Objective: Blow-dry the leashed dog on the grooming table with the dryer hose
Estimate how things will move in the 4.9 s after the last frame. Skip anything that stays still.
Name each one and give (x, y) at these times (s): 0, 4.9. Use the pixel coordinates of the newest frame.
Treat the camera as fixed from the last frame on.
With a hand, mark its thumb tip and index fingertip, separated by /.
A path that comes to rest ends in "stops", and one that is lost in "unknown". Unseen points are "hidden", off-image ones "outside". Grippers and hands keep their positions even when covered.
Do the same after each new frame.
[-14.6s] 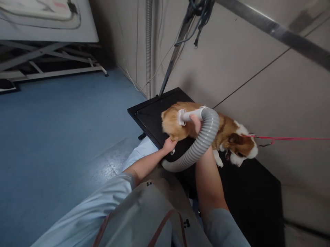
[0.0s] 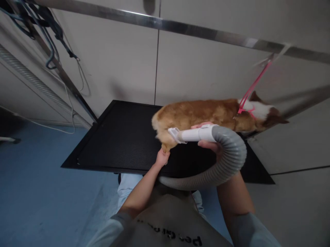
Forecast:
grey ribbed dryer hose with white nozzle: (214, 134) (202, 154)
tan and white corgi dog: (206, 114) (193, 120)
left hand: (170, 152)/(169, 146) (165, 154)/(160, 146)
right hand: (196, 138)/(199, 126) (202, 155)/(203, 152)

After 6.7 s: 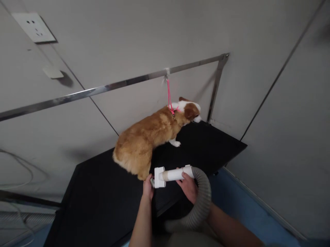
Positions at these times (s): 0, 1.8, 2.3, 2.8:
grey ribbed dryer hose with white nozzle: (191, 172) (171, 169) (178, 172) (173, 167)
tan and white corgi dog: (152, 133) (145, 143) (143, 146) (142, 148)
left hand: (152, 173)/(152, 175) (141, 179)/(143, 178) (139, 178)/(139, 178) (141, 176)/(141, 175)
right hand: (182, 172)/(182, 168) (160, 179)/(158, 171) (168, 174)/(169, 169) (163, 170)/(164, 166)

